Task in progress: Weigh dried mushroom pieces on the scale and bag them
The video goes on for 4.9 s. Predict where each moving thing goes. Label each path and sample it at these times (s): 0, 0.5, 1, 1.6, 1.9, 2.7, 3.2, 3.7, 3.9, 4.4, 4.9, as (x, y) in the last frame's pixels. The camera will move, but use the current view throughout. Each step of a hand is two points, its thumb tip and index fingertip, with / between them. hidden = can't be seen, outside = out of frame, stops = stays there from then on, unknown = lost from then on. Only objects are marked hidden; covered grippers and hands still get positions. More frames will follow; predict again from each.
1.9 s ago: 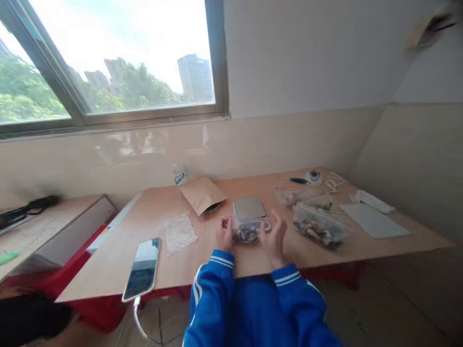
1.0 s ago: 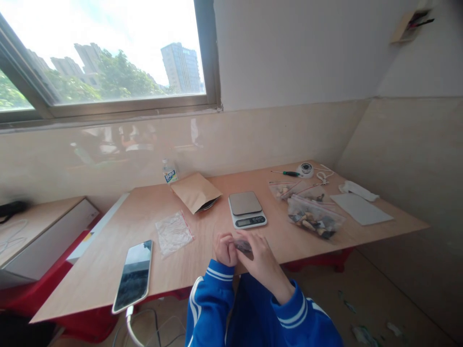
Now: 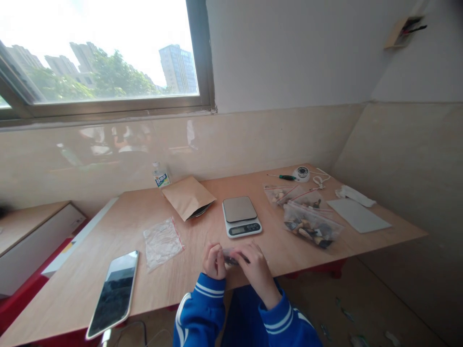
filled clear zip bag of mushrooms: (230, 257) (235, 253) (238, 261) (239, 256) (241, 261) (243, 254) (245, 254) (252, 257) (263, 254) (316, 227) (302, 219)
left hand: (219, 251)/(224, 250) (223, 245)/(227, 245) (230, 250)/(232, 259) (224, 246)/(229, 251) (231, 251)/(232, 250) (228, 245)/(230, 241) (225, 242)/(228, 239) (225, 240)/(232, 249) (227, 239)/(235, 242) (222, 234)/(229, 233) (194, 215)/(185, 204)
right hand: (233, 250)/(232, 252) (235, 249)/(234, 240) (237, 250)/(235, 256) (244, 249)/(243, 252) (246, 249)/(244, 257) (256, 247)/(254, 247) (266, 247)/(262, 242) (278, 242)/(274, 232) (291, 237)/(287, 231) (329, 217)/(339, 207) (305, 213)/(304, 209)

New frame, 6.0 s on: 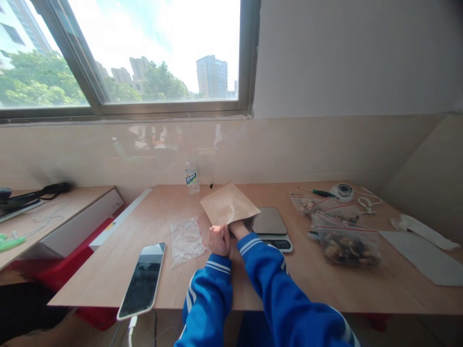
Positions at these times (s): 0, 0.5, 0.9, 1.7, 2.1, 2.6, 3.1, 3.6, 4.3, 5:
handful of dried mushroom pieces: hidden hidden (234, 228) (273, 218) (271, 220) (273, 217) stops

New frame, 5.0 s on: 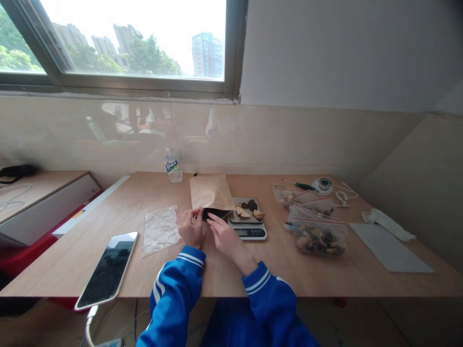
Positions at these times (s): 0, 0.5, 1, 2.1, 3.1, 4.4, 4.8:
brown kraft paper pouch: (211, 194) (204, 194) (203, 190) stops
dark dried mushroom slice: hidden hidden hidden hidden (275, 231) (273, 235) (258, 218)
right hand: (216, 226)/(206, 219) (201, 220)/(197, 212) (217, 222)/(209, 219) (245, 220)/(235, 216) (248, 227)/(240, 233) (272, 235)/(269, 227) (258, 221)/(257, 218)

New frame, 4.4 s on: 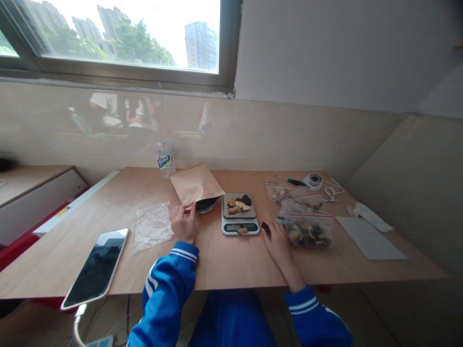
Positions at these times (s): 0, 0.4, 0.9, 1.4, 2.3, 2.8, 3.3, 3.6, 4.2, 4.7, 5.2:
brown kraft paper pouch: (197, 185) (196, 185) (197, 186) (197, 186) (196, 187) (197, 195) (197, 195) (197, 193) (195, 193) (194, 190) (193, 186)
dark dried mushroom slice: (265, 228) (250, 213) stops
small tan dried mushroom piece: (242, 230) (242, 230) (247, 245) (236, 237) hidden hidden hidden hidden hidden hidden hidden
left hand: (194, 204)/(193, 205) (194, 204)/(193, 205) (194, 205)/(193, 205) (194, 204)/(194, 205) (194, 206)/(193, 207) (192, 212)/(193, 210) (190, 212)/(190, 207) (191, 211)/(192, 206) (192, 210)/(191, 208) (194, 208)/(194, 205) (173, 217)/(171, 212)
right hand: (264, 229)/(262, 221) (251, 215)/(250, 213) (249, 251)/(247, 238) (245, 235)/(239, 234) (235, 251)/(218, 245) unknown

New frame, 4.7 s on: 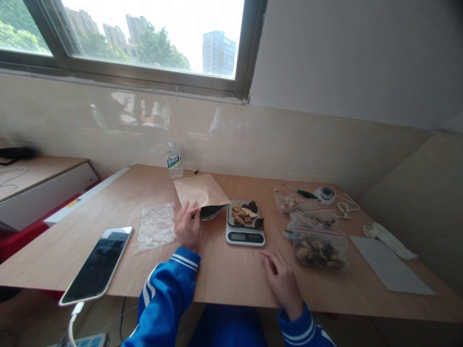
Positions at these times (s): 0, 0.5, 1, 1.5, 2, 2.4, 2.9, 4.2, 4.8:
crinkled clear zip bag: (156, 227) (159, 226) (208, 206) (223, 211) (216, 219) (218, 222) (214, 224) (208, 223) (208, 224)
handful of dried mushroom pieces: (246, 214) (246, 214) (246, 214) (246, 214) (246, 214) (246, 214) (241, 216) (223, 202) (209, 221)
dark dried mushroom slice: (259, 223) (259, 223) (259, 223) (259, 223) (259, 222) (261, 223) (217, 225) hidden hidden
left hand: (199, 211)/(200, 209) (177, 218)/(176, 213) (208, 227)/(214, 222) (224, 234)/(231, 227) (200, 221)/(199, 215) (204, 219)/(201, 223) (201, 218)/(199, 224) (202, 215)/(200, 219) (201, 212)/(198, 218)
right hand: (267, 258)/(260, 255) (266, 257)/(257, 253) (245, 251)/(239, 241) (230, 229)/(223, 227) (257, 228)/(258, 215) (261, 224)/(261, 218) (235, 209)/(228, 202) (215, 199)/(215, 194) (233, 207)/(232, 199)

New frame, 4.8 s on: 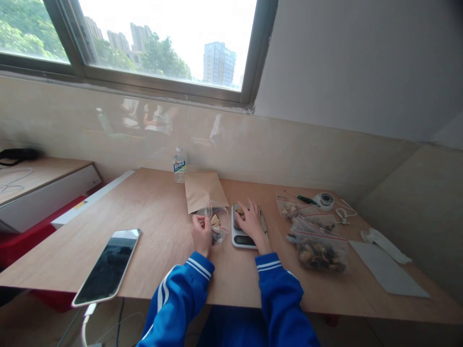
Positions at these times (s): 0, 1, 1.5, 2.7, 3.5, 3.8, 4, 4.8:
crinkled clear zip bag: (216, 227) (215, 225) (215, 224) (216, 222) (217, 223) (217, 219) (218, 217) (219, 229)
right hand: (238, 211)/(237, 203) (216, 208)/(217, 199) (219, 212)/(219, 206) (257, 211)/(254, 203) (235, 212)/(229, 211) (223, 230)/(228, 211) (223, 224)/(225, 214) (232, 224)/(230, 222)

